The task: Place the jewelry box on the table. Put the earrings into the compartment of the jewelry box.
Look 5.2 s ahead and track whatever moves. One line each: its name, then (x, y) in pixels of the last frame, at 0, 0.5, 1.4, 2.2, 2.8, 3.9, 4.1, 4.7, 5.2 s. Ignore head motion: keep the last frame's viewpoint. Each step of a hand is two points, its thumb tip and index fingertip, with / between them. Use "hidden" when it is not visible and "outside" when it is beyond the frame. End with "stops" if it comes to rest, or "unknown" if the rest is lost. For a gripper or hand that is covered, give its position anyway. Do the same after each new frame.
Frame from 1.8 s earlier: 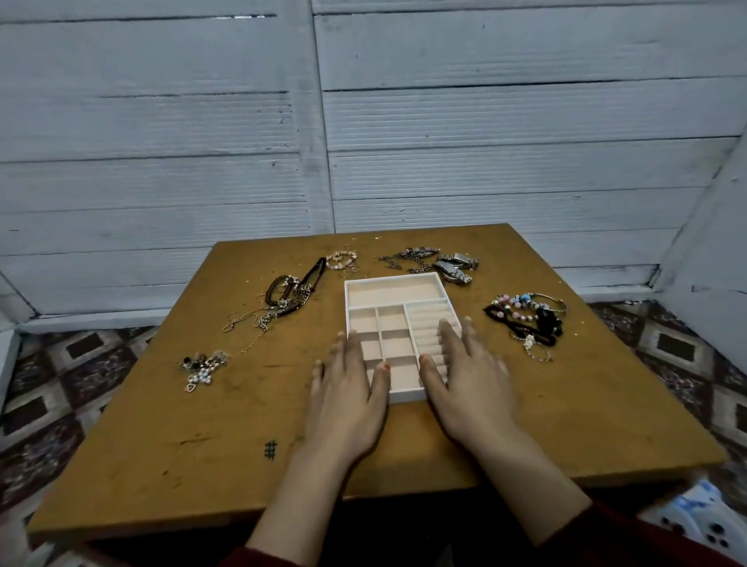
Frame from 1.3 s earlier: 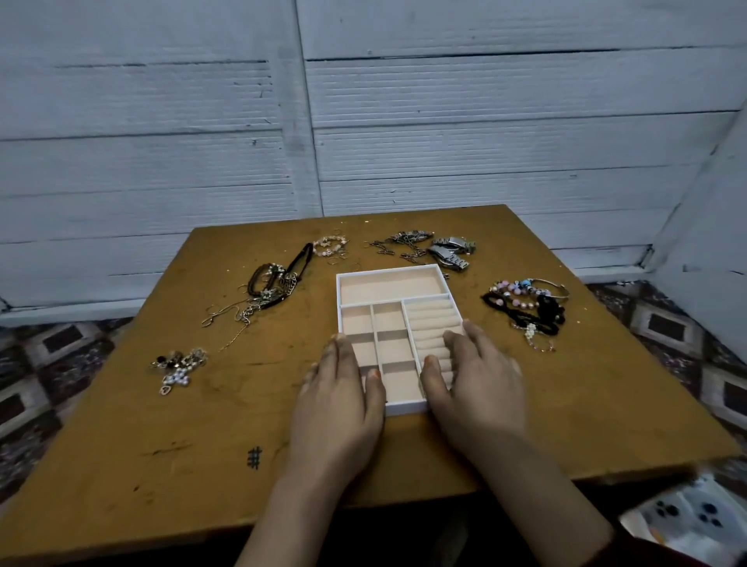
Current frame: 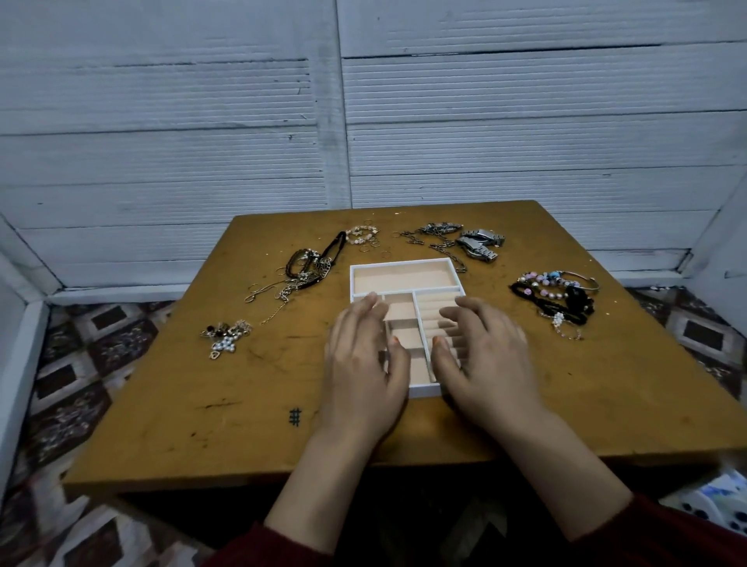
pearl strand earring: (224, 345) (224, 345) (224, 345) (242, 325) (242, 276) (264, 278) (267, 279) (276, 280) (292, 280)
small gold earring: (242, 329) (242, 329) (242, 329) (242, 329) (242, 329) (252, 323) (252, 322) (237, 309) (250, 308)
left hand: (392, 335)/(385, 303) (262, 304)/(275, 294) (167, 302)/(169, 290) (172, 299)/(173, 289) (185, 302)/(188, 288) (251, 326)/(244, 324) (253, 326)/(245, 324) (244, 300)/(238, 301) (248, 291)/(244, 283)
right hand: (438, 335)/(439, 317) (316, 309)/(308, 304) (230, 319)/(217, 321) (247, 293)/(251, 298) (255, 243)/(252, 242) (281, 247)/(277, 245) (280, 250)/(275, 249) (289, 252)/(284, 250) (302, 241)/(296, 240)

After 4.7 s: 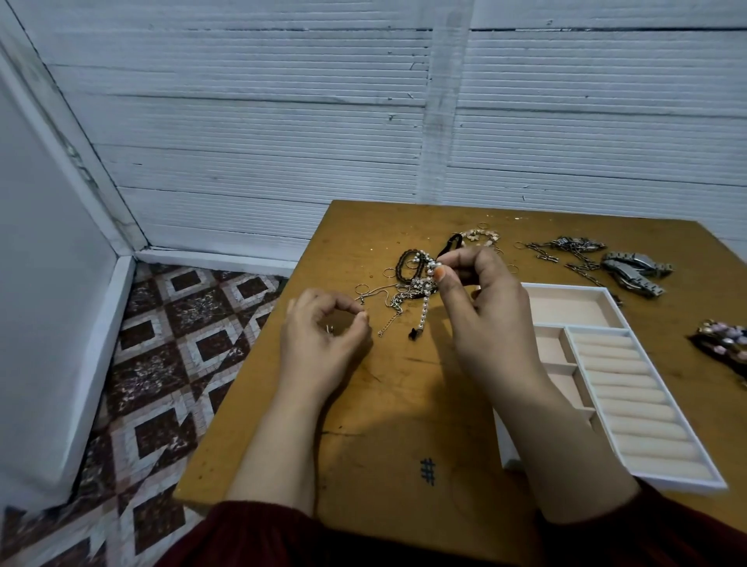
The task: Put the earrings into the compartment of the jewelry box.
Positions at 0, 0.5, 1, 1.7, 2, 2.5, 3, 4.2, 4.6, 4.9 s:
pearl strand earring: (426, 299) (460, 307) (572, 283) (709, 284) (702, 286) (704, 295) (709, 314) (743, 337) (690, 328) (699, 323)
small gold earring: (365, 321) (379, 323) (437, 305) (520, 294) (525, 306) (513, 341) hidden (508, 347) stops
left hand: (369, 310)/(364, 311) (374, 300)/(375, 292) (427, 283)/(426, 271) (510, 271)/(513, 261) (539, 282)/(523, 279) (525, 324)/(508, 322) (509, 330)/(505, 331) (469, 350)/(457, 316) (477, 357)/(452, 310) (477, 357)/(454, 308)
right hand: (441, 264)/(436, 262) (468, 256)/(462, 254) (563, 224)/(568, 222) (662, 217)/(670, 214) (662, 226)/(664, 224) (657, 236)/(656, 232) (647, 247)/(650, 243) (642, 264)/(656, 266) (618, 261)/(619, 259) (621, 258)/(625, 259)

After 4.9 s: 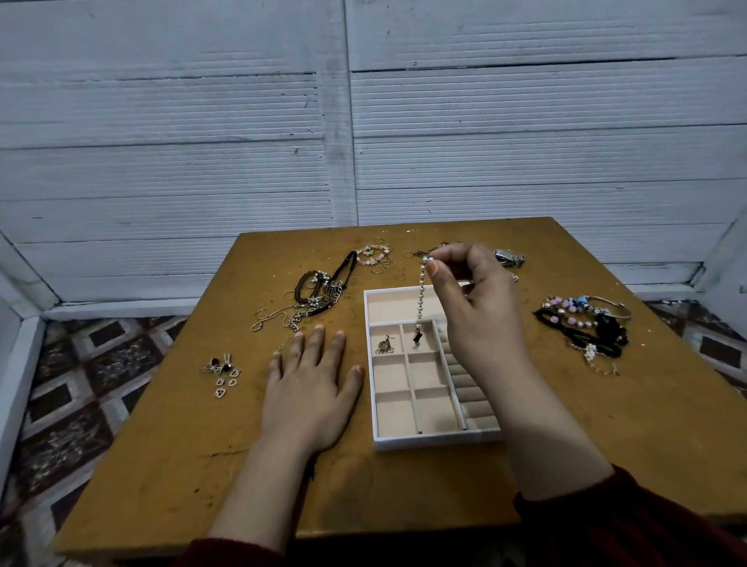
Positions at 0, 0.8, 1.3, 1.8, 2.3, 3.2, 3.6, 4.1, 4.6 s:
pearl strand earring: (421, 303) (416, 327) (414, 340) stops
left hand: (358, 359)/(339, 319) (359, 357)/(340, 320) (359, 358)/(340, 321) (359, 358)/(340, 321) (358, 359)/(339, 322) (351, 356)/(340, 330) (295, 355)/(290, 331) (180, 362)/(185, 342) (196, 361)/(202, 355)
right hand: (431, 259)/(429, 259) (420, 297)/(418, 296) (419, 315)/(417, 315) (426, 327)/(426, 326) (429, 322)/(427, 312) (406, 320)/(403, 303) (321, 344)/(311, 334) (238, 358)/(235, 344) (232, 348)/(228, 342)

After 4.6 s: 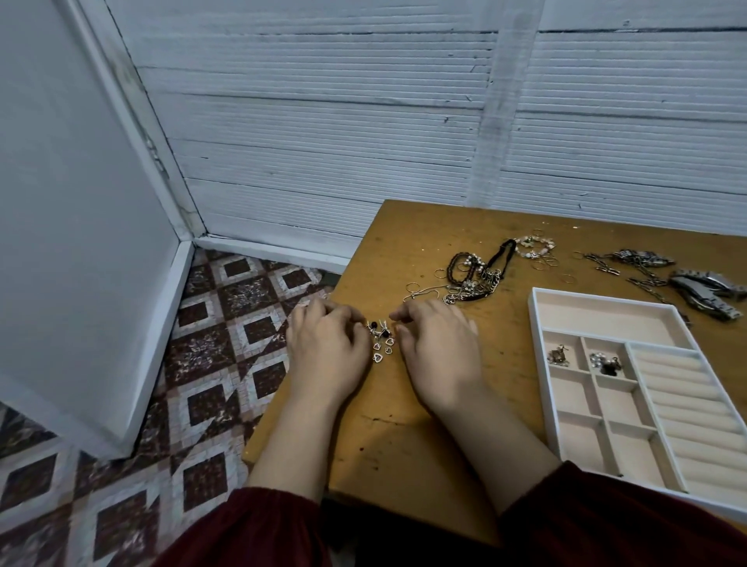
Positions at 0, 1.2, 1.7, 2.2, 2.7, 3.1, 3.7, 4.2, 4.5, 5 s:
black stone heart earring: (376, 336) (378, 328) (379, 330) (378, 331) (380, 335) (380, 335) (410, 330) (491, 325) (563, 333) (610, 363)
black stone heart earring: (388, 337) (390, 329) (401, 326) (409, 327) (404, 327) (417, 332) (459, 330) (562, 332) (654, 341) (727, 361)
left hand: (357, 320)/(360, 316) (367, 315)/(375, 311) (366, 323)/(374, 316) (367, 321)/(370, 316) (369, 329)/(376, 323) (377, 331)/(379, 324) (400, 322)/(406, 319) (483, 312)/(489, 306) (550, 320)/(564, 315) (600, 352)/(613, 346)
right hand: (398, 318)/(391, 310) (393, 322)/(391, 306) (411, 313)/(408, 308) (419, 312)/(417, 307) (404, 329)/(407, 327) (423, 325)/(426, 322) (467, 318)/(463, 311) (576, 317)/(584, 303) (666, 325)/(700, 314) (739, 349)/outside

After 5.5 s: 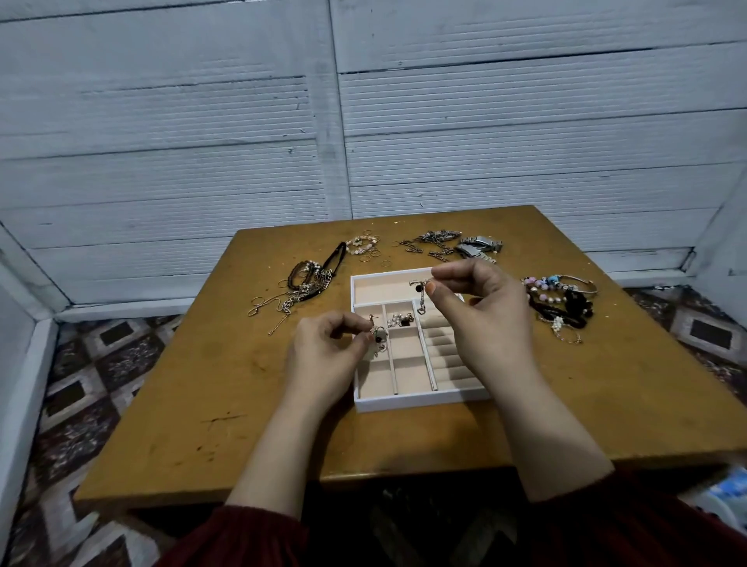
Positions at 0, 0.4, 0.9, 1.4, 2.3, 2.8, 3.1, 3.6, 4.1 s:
black stone heart earring: (419, 295) (417, 298) (416, 301) (410, 304) (372, 337) (370, 348) (371, 350) stops
left hand: (368, 335)/(372, 331) (367, 337)/(371, 337) (366, 331)/(367, 329) (340, 323)/(335, 308) (332, 351)/(320, 321) stops
right hand: (428, 281)/(433, 271) (426, 286)/(430, 277) (425, 291)/(428, 280) (418, 295)/(423, 287) (378, 326)/(378, 318) (372, 331)/(366, 330) (374, 327)/(365, 322) (378, 323)/(366, 316) (364, 323)/(353, 308)

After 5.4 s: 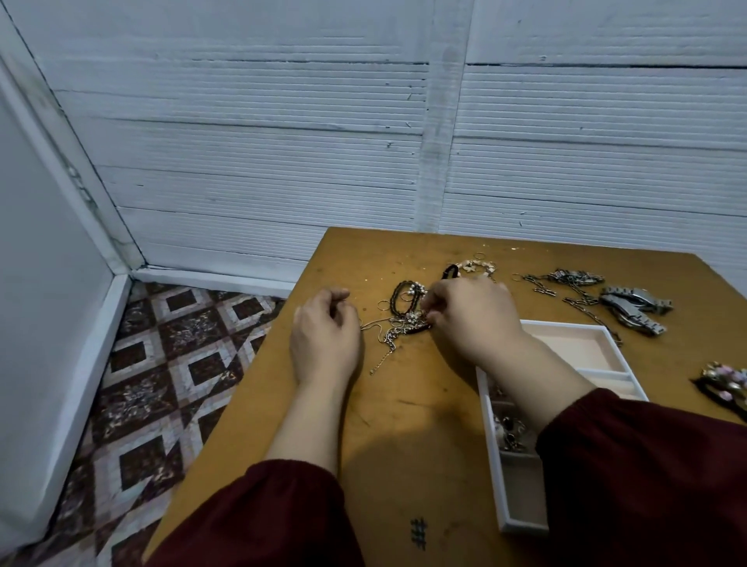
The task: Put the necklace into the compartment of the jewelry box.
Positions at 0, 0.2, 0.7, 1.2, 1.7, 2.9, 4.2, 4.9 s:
thin chain necklace: hidden hidden hidden (419, 305) (418, 327) (407, 323) (446, 300) (493, 299)
dark beaded bracelet: (406, 298) (406, 298) (406, 298) (406, 298) (406, 298) (406, 298) (411, 294) (434, 285)
left hand: (343, 302)/(349, 293) (346, 304)/(353, 296) (348, 302)/(354, 295) (348, 302)/(355, 297) (349, 303)/(357, 297) (368, 307)/(372, 300) (409, 294)/(403, 292) (433, 256)/(429, 258)
right hand: (429, 304)/(422, 298) (417, 303)/(415, 297) (404, 306)/(411, 301) (415, 291)/(419, 296) (419, 320)/(418, 326) (416, 310)/(418, 313) (454, 270)/(454, 277) (496, 264)/(496, 274)

